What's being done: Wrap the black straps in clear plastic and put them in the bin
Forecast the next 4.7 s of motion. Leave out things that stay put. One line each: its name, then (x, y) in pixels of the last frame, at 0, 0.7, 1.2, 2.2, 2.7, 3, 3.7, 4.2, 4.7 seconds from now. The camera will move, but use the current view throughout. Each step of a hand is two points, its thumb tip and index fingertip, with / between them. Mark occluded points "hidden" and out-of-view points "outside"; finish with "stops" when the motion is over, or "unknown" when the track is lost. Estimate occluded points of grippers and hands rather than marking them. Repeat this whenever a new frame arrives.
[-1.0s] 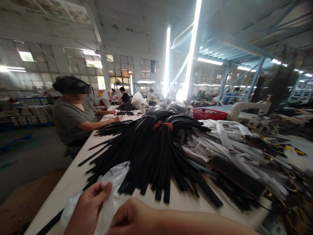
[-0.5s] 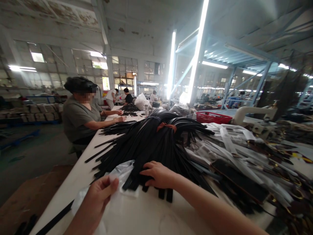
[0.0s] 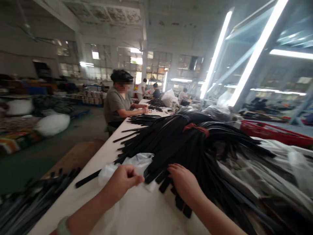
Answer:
black strap: hidden (209, 176) (204, 177) (187, 169) (167, 192) (158, 214) (147, 214) outside outside
clear plastic sleeve: (130, 206) (120, 230) (136, 230) outside outside (142, 233) outside outside outside
left hand: (145, 178)/(134, 183) (149, 193)/(143, 196) (150, 197)/(147, 209) (168, 227)/(163, 232) (166, 204)/(163, 218) (163, 203)/(163, 218) (164, 205)/(163, 217) (163, 208)/(159, 216) outside/(165, 211)
right hand: (169, 171)/(166, 174) (165, 190)/(153, 187) (161, 200)/(162, 200) (163, 202)/(172, 211) (166, 189)/(170, 194) (164, 192)/(169, 195) (163, 180)/(173, 186) (156, 192)/(165, 196) (158, 220)/(153, 205)

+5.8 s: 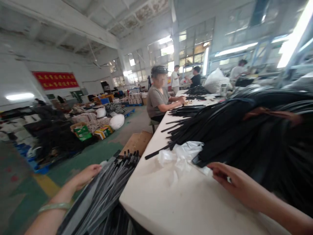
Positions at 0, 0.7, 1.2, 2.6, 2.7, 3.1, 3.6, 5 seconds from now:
black strap: hidden hidden hidden hidden hidden (291, 147) (291, 128) (240, 162)
clear plastic sleeve: hidden (200, 151) (215, 164) (202, 180) (202, 181) (201, 186) (203, 190) (220, 200)
left hand: (108, 166)/(105, 167) (201, 145)/(199, 149) (205, 173)/(199, 179) (213, 159)/(209, 163) (215, 162)/(210, 165) (216, 170)/(206, 170) (221, 176)/(212, 176) (230, 178)/(229, 190)
right hand: (215, 177)/(208, 170) (221, 171)/(214, 149) (244, 155)/(238, 156) (253, 158)/(271, 163) (248, 158)/(267, 168) (246, 157)/(264, 167) (244, 151)/(250, 166) (229, 152)/(218, 163)

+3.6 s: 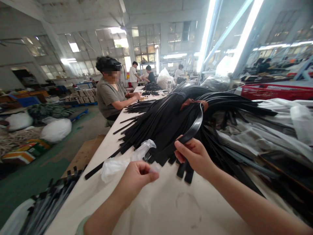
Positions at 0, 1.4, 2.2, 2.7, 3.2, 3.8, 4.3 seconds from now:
black strap: (200, 117) (175, 155) (169, 166) (164, 177) (159, 183) (159, 193) (155, 202)
clear plastic sleeve: (144, 202) (160, 207) (160, 209) (155, 205) (154, 204) (154, 208) (153, 207)
left hand: (161, 175)/(155, 178) (167, 175)/(168, 188) (166, 174)/(165, 190) (165, 171)/(163, 185) (164, 168)/(163, 183) (165, 170)/(164, 185) (164, 168)/(164, 181)
right hand: (174, 145)/(180, 157) (166, 148)/(160, 161) (170, 143)/(166, 147) (172, 144)/(170, 147) (171, 143)/(168, 150) (168, 150)/(166, 153) (164, 155)/(165, 162)

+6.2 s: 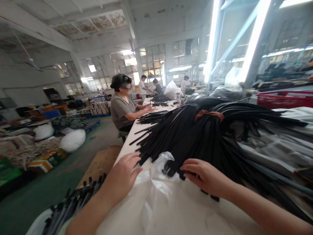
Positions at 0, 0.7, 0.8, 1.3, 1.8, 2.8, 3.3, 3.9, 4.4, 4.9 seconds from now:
bunch of clear plastic sleeves: (152, 183) (162, 180) (166, 182) (161, 179) (160, 188) (155, 185) (153, 182) (150, 188) (156, 185) (161, 182)
clear plastic sleeve: hidden hidden hidden (173, 167) (158, 169) (213, 129) hidden hidden hidden hidden
clear plastic sleeve: hidden hidden hidden hidden hidden hidden hidden (181, 186) (216, 156) (230, 166)
left hand: (141, 165)/(142, 158) (182, 167)/(178, 177) (189, 181)/(183, 184) (157, 162)/(156, 152) (132, 146)/(136, 148) (169, 190)/(178, 162) (149, 170)/(154, 164) (130, 179)/(124, 155) (156, 184)/(140, 160) (153, 176)/(160, 166)
right hand: (187, 174)/(182, 172) (192, 182)/(186, 153) (191, 186)/(180, 162) (188, 179)/(195, 185) (193, 210)/(198, 208) (248, 124)/(250, 133) (185, 198)/(185, 192) (186, 178)/(197, 185) (221, 147)/(211, 139) (190, 176)/(170, 159)

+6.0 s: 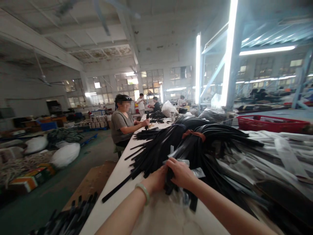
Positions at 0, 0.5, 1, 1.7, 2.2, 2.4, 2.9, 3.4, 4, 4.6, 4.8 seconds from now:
bunch of clear plastic sleeves: (159, 199) (149, 189) (154, 187) (161, 183) (158, 172) stops
clear plastic sleeve: (196, 173) (196, 173) (196, 173) (179, 175) (175, 162) (166, 182) (161, 201) (157, 205) (158, 208) (157, 218) (158, 220)
black strap: hidden hidden hidden hidden hidden hidden hidden hidden (201, 161) (186, 152) (190, 155)
left hand: (168, 181)/(174, 170) (146, 183)/(151, 171) unknown
right hand: (172, 176)/(168, 169) (162, 183)/(162, 173) (170, 179)/(164, 168) (173, 157)/(170, 160) (194, 153)/(196, 157) (180, 172)/(176, 176) (166, 180)/(165, 173) (160, 184)/(164, 193) (187, 166)/(196, 176) (171, 176)/(178, 189) (172, 174)/(180, 185)

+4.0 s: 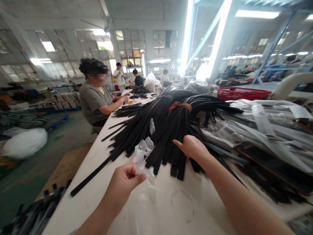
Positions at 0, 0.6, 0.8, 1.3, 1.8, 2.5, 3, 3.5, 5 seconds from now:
clear plastic sleeve: (142, 199) (141, 209) (143, 211) (143, 209) (139, 210) (138, 204) (138, 214) (145, 215) (141, 220)
black strap: (188, 134) (177, 126) (182, 129) (179, 128) (176, 138) (162, 153) (151, 177) (149, 195) (142, 216)
left hand: (148, 173)/(134, 181) (150, 179)/(143, 184) (151, 179)/(143, 185) (150, 176)/(148, 186) (153, 175)/(139, 195) (151, 172)/(147, 188) (150, 171)/(146, 190) (152, 173)/(142, 195) (153, 185)/(158, 192)
right hand: (173, 140)/(183, 149) (158, 159)/(167, 171) (159, 155)/(169, 167) (156, 162)/(167, 171) (162, 139)/(161, 153) (150, 162)/(147, 168) (157, 148)/(157, 159) (160, 146)/(166, 156) (153, 158)/(157, 165)

